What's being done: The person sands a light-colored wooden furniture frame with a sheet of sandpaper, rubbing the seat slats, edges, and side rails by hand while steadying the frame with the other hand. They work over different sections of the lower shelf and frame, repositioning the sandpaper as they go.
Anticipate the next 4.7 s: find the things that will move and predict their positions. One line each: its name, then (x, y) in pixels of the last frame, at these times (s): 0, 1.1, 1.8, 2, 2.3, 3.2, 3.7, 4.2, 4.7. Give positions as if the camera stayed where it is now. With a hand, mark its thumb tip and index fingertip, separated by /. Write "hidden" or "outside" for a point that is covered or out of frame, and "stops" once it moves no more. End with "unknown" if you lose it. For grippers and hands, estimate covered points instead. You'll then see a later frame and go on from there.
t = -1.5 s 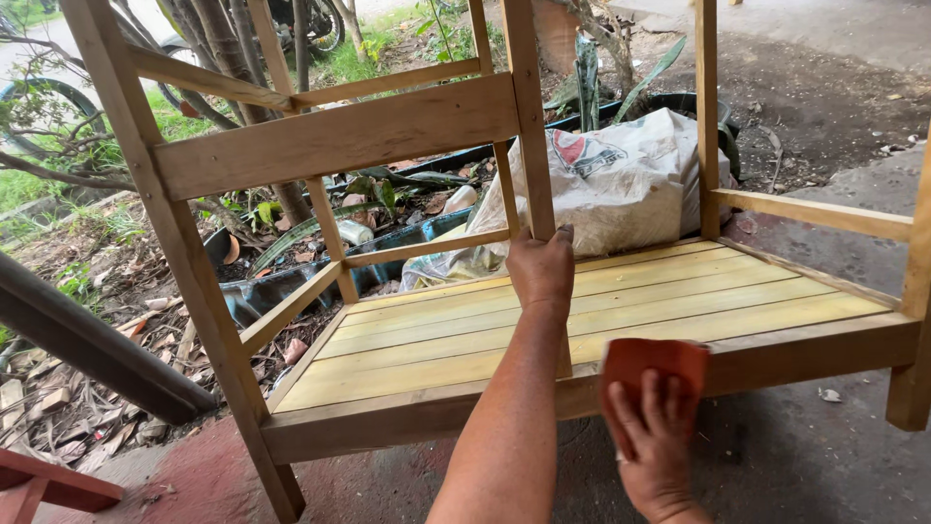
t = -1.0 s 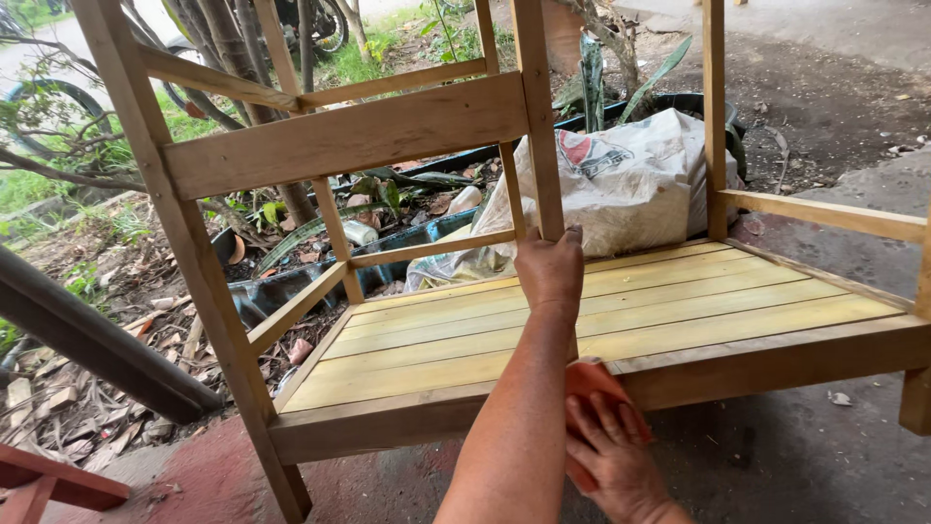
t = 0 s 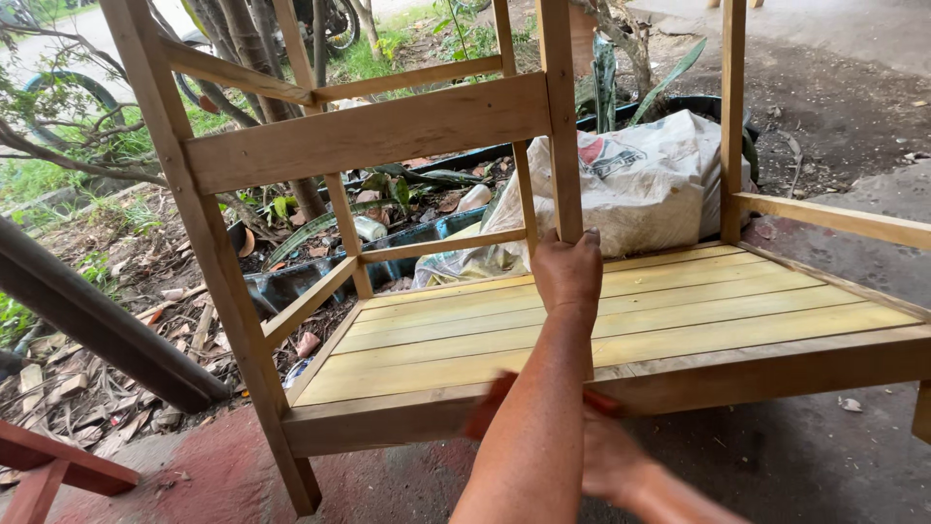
orange-red sandpaper sheet: (502, 403) (452, 420) (469, 420) (467, 423) (531, 400) (618, 387) (640, 369) (693, 341) (695, 340)
left hand: (593, 233)/(579, 237) (622, 234)/(612, 239) (619, 238)/(612, 241) (621, 232)/(612, 235) (625, 227)/(609, 231) (605, 223)/(592, 227) stops
right hand: (550, 464)/(520, 427) (473, 375)/(446, 388) (506, 370)/(472, 369) (508, 379)/(472, 374) (560, 413)/(533, 395) (603, 439)/(594, 390) (635, 414)/(614, 385) (682, 385)/(664, 350) (687, 379)/(666, 337)

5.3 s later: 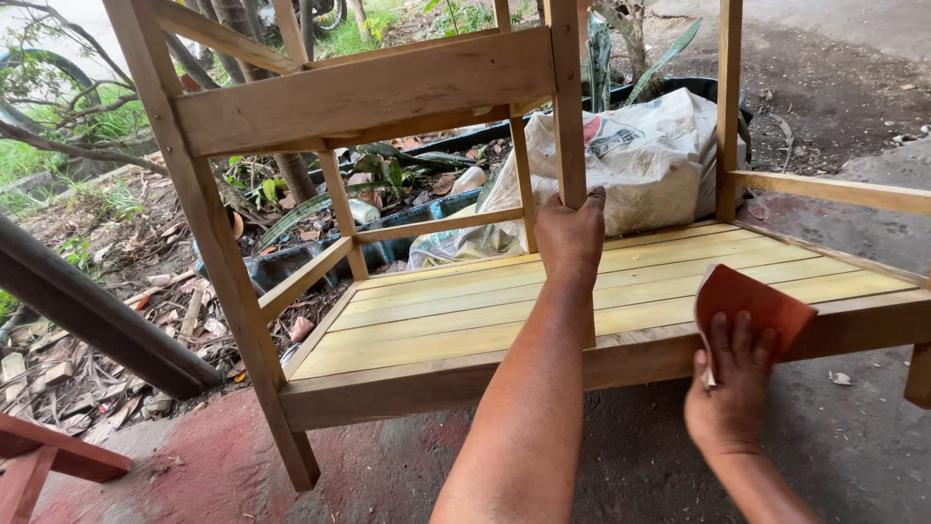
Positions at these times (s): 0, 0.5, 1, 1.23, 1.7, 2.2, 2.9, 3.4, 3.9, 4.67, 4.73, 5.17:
orange-red sandpaper sheet: (748, 317) (705, 345) (654, 365) (601, 404) (635, 351) (787, 347) (848, 339) (887, 320) (925, 319) (706, 326) (714, 315) (620, 327)
left hand: (600, 190)/(587, 204) (599, 189)/(586, 203) (601, 190)/(586, 205) (602, 190)/(586, 204) (604, 191)/(590, 202) (602, 191)/(588, 201) (592, 204)/(578, 218) (584, 204)/(570, 216) (581, 204)/(567, 217) (581, 203)/(569, 217) stops
right hand: (695, 350)/(706, 311) (660, 383)/(651, 347) (629, 412)/(611, 366) (564, 416)/(556, 378) (605, 385)/(616, 344) (727, 351)/(769, 323) (801, 342)/(841, 321) (831, 338)/(854, 308) (855, 330)/(882, 302) (707, 365)/(707, 326) (713, 366)/(702, 327) (634, 348)/(618, 335)

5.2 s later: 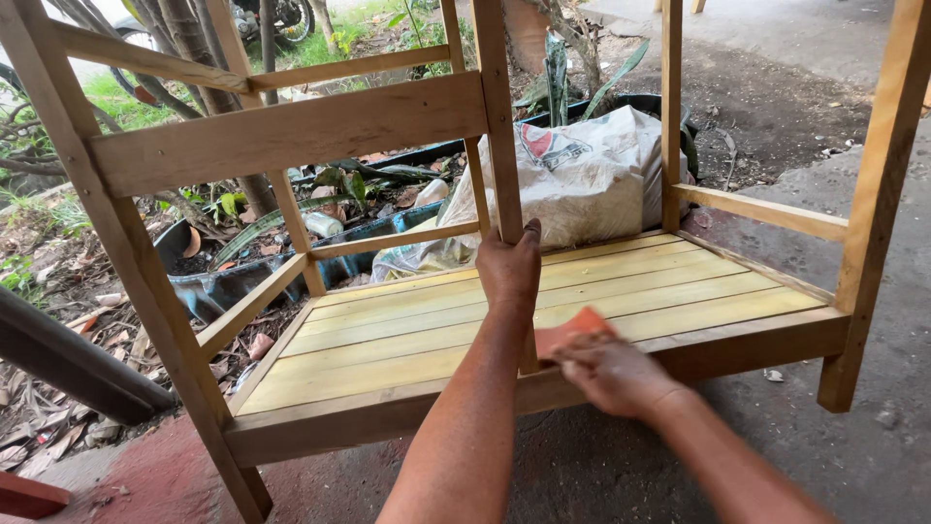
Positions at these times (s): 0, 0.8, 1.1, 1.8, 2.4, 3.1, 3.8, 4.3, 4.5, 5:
orange-red sandpaper sheet: (576, 338) (712, 305) (590, 320) (611, 322) (602, 330) (626, 333) (595, 316) (561, 306) (553, 329) (550, 334)
left hand: (536, 223)/(525, 237) (542, 231)/(532, 246) (546, 232)/(536, 249) (556, 189)/(548, 198) (570, 212)/(561, 218) (584, 231)/(574, 238) (562, 192)/(549, 205) (540, 196)/(530, 208) (538, 192)/(528, 201) (539, 195)/(534, 210)
right hand: (588, 358)/(575, 345) (681, 312)/(661, 313) (583, 331)/(566, 327) (606, 341)/(592, 322) (594, 349)/(589, 337) (584, 349)/(582, 339) (549, 348)/(551, 322) (522, 352)/(520, 323) (537, 374)/(516, 359) (519, 373)/(500, 360)

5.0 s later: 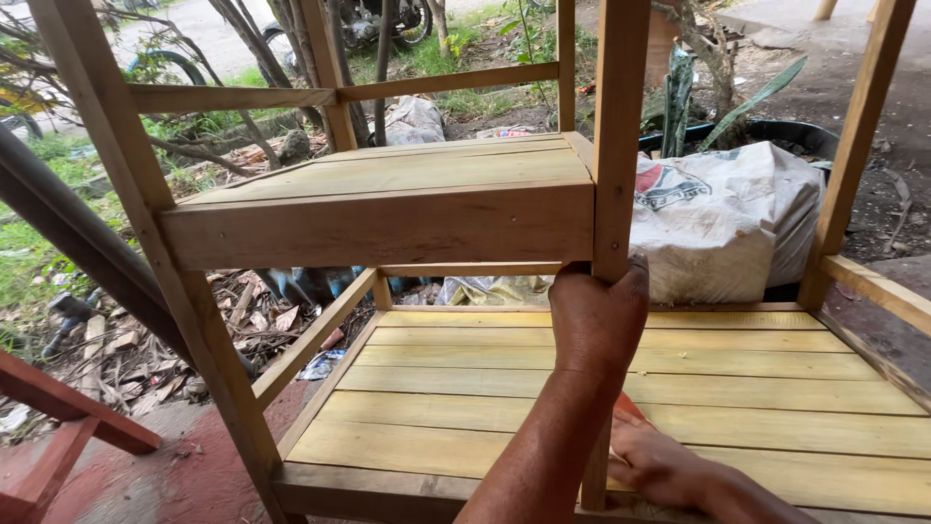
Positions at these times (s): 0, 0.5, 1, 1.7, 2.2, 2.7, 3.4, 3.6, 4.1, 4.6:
orange-red sandpaper sheet: (627, 412) (642, 387) (653, 385) (649, 370) (652, 372) (743, 379) (919, 404) (707, 375) (761, 363) (852, 368)
left hand: (639, 260)/(629, 273) (640, 257)/(632, 271) (637, 248)/(625, 254) (640, 248)/(624, 254) (640, 244)/(624, 248) (642, 248)/(625, 251) (634, 240)/(617, 240) (634, 241)/(617, 240) (634, 240)/(617, 239) (634, 241)/(610, 231)
right hand: (581, 452)/(560, 427) (600, 436)/(586, 397) (611, 435)/(600, 395) (597, 407)/(600, 373) (599, 413)/(595, 376) (689, 394)/(684, 365) (794, 390)/(808, 380) (669, 384)/(678, 362) (700, 366)/(712, 350) (758, 350)/(778, 348)

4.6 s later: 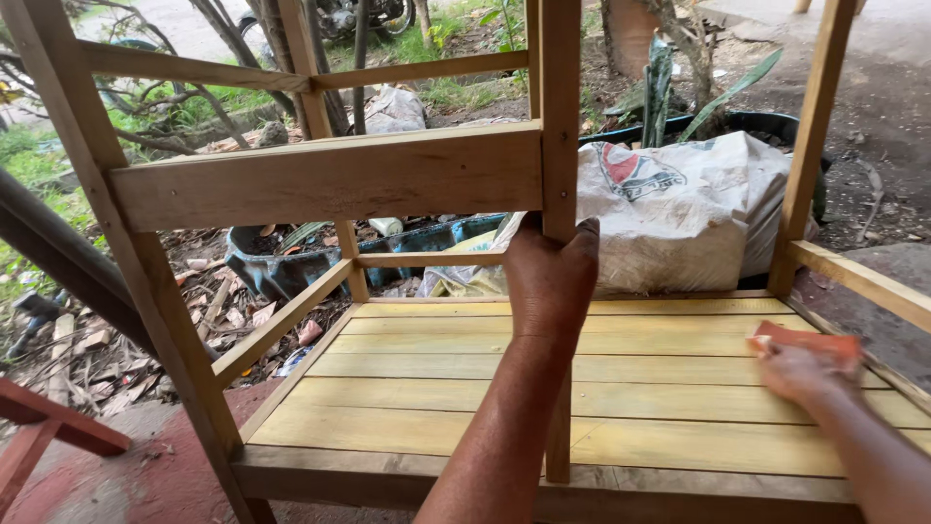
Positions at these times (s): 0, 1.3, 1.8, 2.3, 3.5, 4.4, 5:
orange-red sandpaper sheet: (807, 349) (807, 372) (647, 378) (680, 395) (716, 428) outside outside
left hand: (594, 222)/(572, 213) (584, 272)/(573, 272) (588, 270)/(572, 271) (592, 268)/(573, 273) (596, 259)/(577, 268) (588, 259)/(570, 264) (581, 266)/(563, 270)
right hand: (721, 334)/(741, 332) (735, 362)/(753, 351) (616, 395)/(619, 377) (653, 408)/(653, 387) (709, 470)/(695, 429) outside outside

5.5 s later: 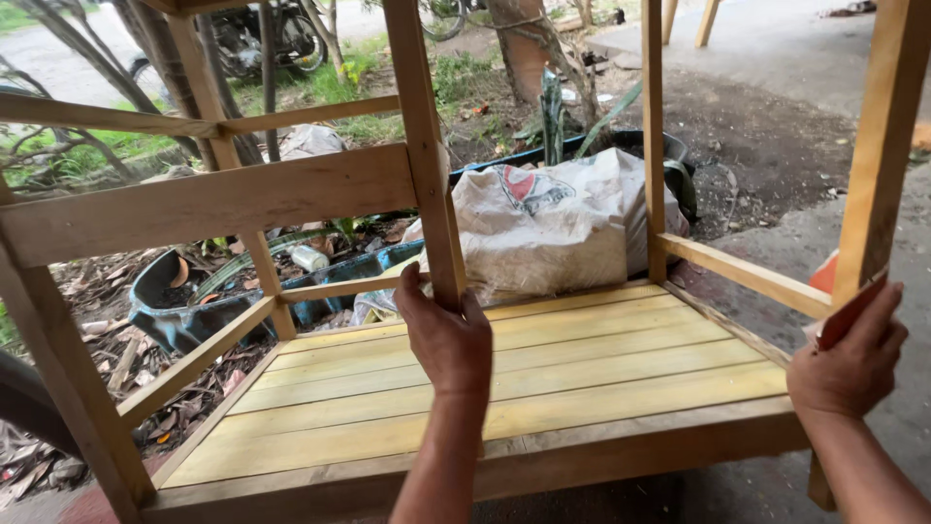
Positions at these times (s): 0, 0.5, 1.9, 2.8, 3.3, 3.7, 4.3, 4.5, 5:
orange-red sandpaper sheet: (847, 295) (837, 291) (928, 269) (923, 305) (929, 282) (898, 372) (887, 355) (890, 309) (852, 363)
left hand: (464, 291)/(424, 267) (675, 478)/(679, 378) (699, 493)/(708, 402) (719, 479)/(702, 395) stops
right hand: (827, 323)/(903, 286) (827, 320)/(888, 281) (855, 314)/(916, 267) (859, 339)/(903, 295) (867, 318)/(896, 269) (819, 395)/(855, 352) (908, 396)/(828, 350) (899, 361)/(839, 312) (855, 404)/(823, 381)

